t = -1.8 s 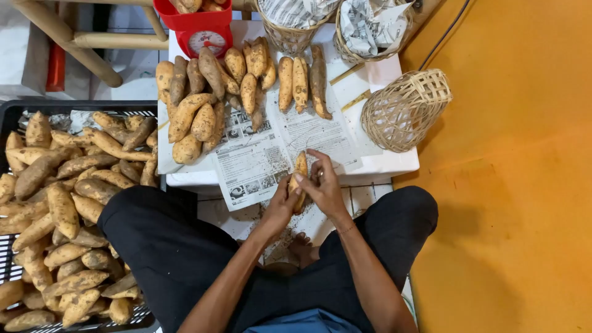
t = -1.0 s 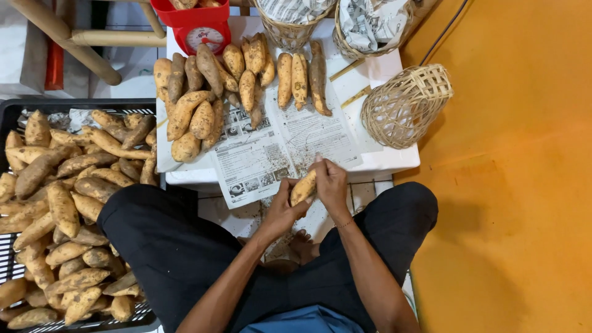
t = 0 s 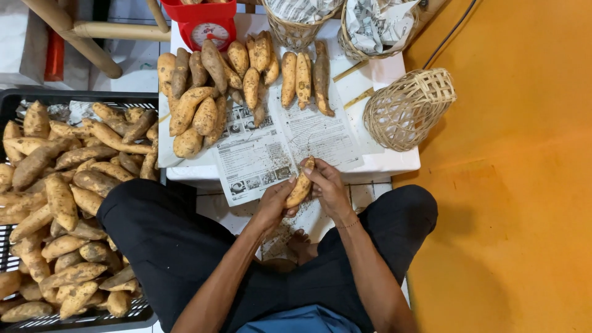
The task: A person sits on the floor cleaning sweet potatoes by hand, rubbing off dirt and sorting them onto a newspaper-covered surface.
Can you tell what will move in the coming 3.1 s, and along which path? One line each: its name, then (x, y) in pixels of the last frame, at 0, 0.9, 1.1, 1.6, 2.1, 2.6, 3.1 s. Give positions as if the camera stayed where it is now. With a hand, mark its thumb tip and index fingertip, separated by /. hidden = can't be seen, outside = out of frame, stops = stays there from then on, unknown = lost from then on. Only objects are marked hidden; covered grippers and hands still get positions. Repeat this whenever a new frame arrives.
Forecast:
tapered orange sweet potato: (301, 186) (301, 186) (284, 177) (282, 175) (285, 183) (256, 189) (272, 164)
left hand: (293, 179)/(303, 185) (302, 182)/(301, 183) (273, 166)/(285, 176) (272, 166)/(285, 176) (273, 170)/(283, 187) (234, 162)/(251, 178) (286, 173)/(257, 160)
right hand: (305, 168)/(302, 164) (309, 151)/(298, 166) (285, 161)/(287, 157) (274, 165)/(277, 155) (302, 147)/(290, 167) (266, 206)/(260, 175) (274, 176)/(279, 162)

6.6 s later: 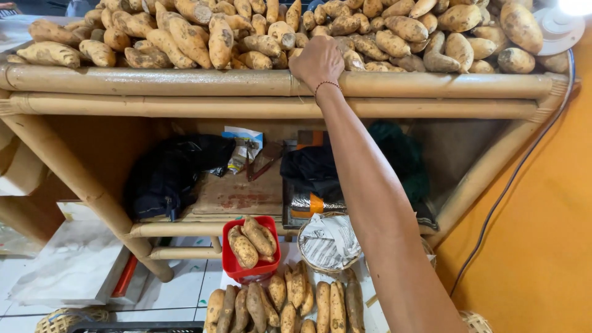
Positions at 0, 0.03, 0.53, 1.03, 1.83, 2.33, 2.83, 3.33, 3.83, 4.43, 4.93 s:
small pale sweet potato: (297, 56) (297, 56) (316, 38) (372, 186) outside outside outside outside outside outside outside
right hand: (302, 60)/(312, 59) (301, 58)/(314, 53) (315, 49)/(328, 34) (369, 209)/(385, 197) outside outside outside outside outside outside outside

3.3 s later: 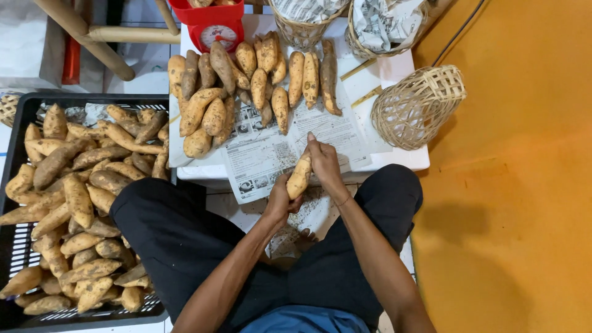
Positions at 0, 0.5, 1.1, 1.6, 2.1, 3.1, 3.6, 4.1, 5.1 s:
small pale sweet potato: (299, 177) (309, 177) (297, 171) (298, 172) (296, 171) (292, 171) (294, 173) (299, 177) (286, 175)
left hand: (285, 168)/(297, 189) (303, 173)/(306, 184) (300, 176)/(294, 173) (301, 180)/(295, 176) (300, 180)/(289, 172) (293, 179)/(280, 170) (297, 181)/(282, 175) (308, 184)/(293, 175) (268, 169)/(284, 185)
right hand: (311, 138)/(302, 161) (323, 144)/(306, 160) (305, 159)/(299, 151) (302, 162)/(298, 154) (296, 164)/(291, 157) (278, 176)/(283, 162) (282, 176)/(282, 167) (297, 165)/(293, 168) (275, 170)/(283, 166)

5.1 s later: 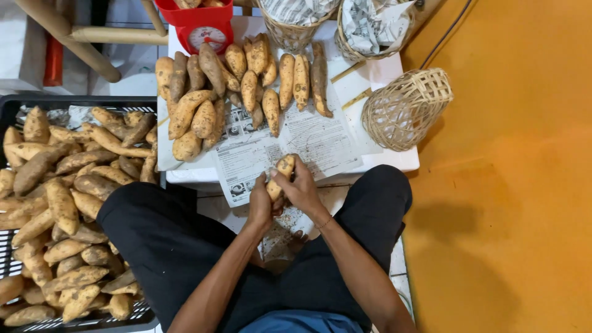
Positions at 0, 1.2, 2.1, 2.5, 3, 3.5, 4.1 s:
small pale sweet potato: (280, 178) (281, 187) (257, 155) (280, 171) (295, 177) (293, 179) (257, 167)
left hand: (262, 172)/(278, 188) (279, 151)/(278, 174) (241, 145)/(259, 142) (260, 155)/(283, 175) (287, 170)/(292, 188) (273, 168)/(282, 188) (231, 143)/(247, 144)
right hand: (270, 173)/(278, 169) (266, 208)/(276, 202) (275, 188)/(273, 182) (274, 170)/(283, 145) (300, 150)/(296, 164) (306, 151)/(299, 164) (267, 178)/(265, 160)

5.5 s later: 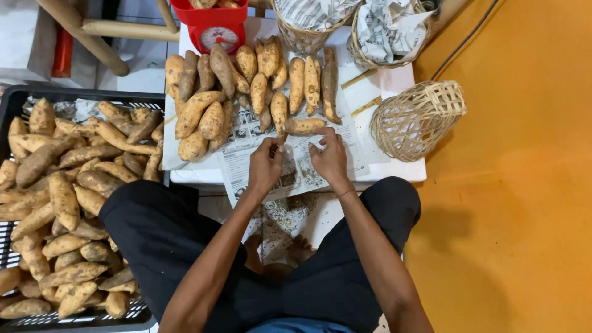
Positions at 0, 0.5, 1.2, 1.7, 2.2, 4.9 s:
small pale sweet potato: (305, 126) (299, 137) (339, 118) (357, 94) hidden hidden
left hand: (278, 148)/(282, 144) (270, 145)/(273, 139) (267, 155)/(270, 147) (270, 155)/(270, 149) (270, 157)/(267, 157) unknown
right hand: (313, 146)/(319, 133) (312, 149)/(312, 125) (337, 130)/(344, 121) (348, 111)/(362, 99) (334, 79)/(343, 62) outside

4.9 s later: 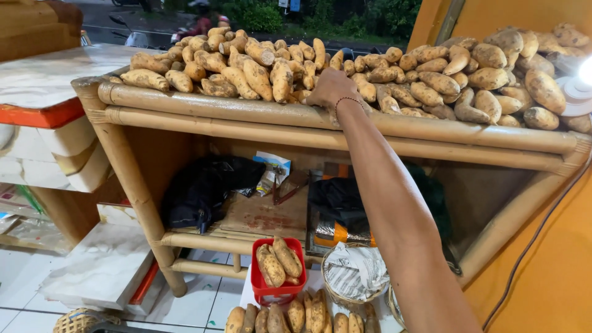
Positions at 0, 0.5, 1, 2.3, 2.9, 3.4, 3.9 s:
long slender sweet potato: (334, 114) (335, 114) (389, 142) outside outside outside outside
plump oval sweet potato: hidden (309, 95) (349, 106) outside outside stops
right hand: (308, 100)/(327, 93) (313, 92)/(327, 88) (371, 110)/(374, 115) outside outside outside outside

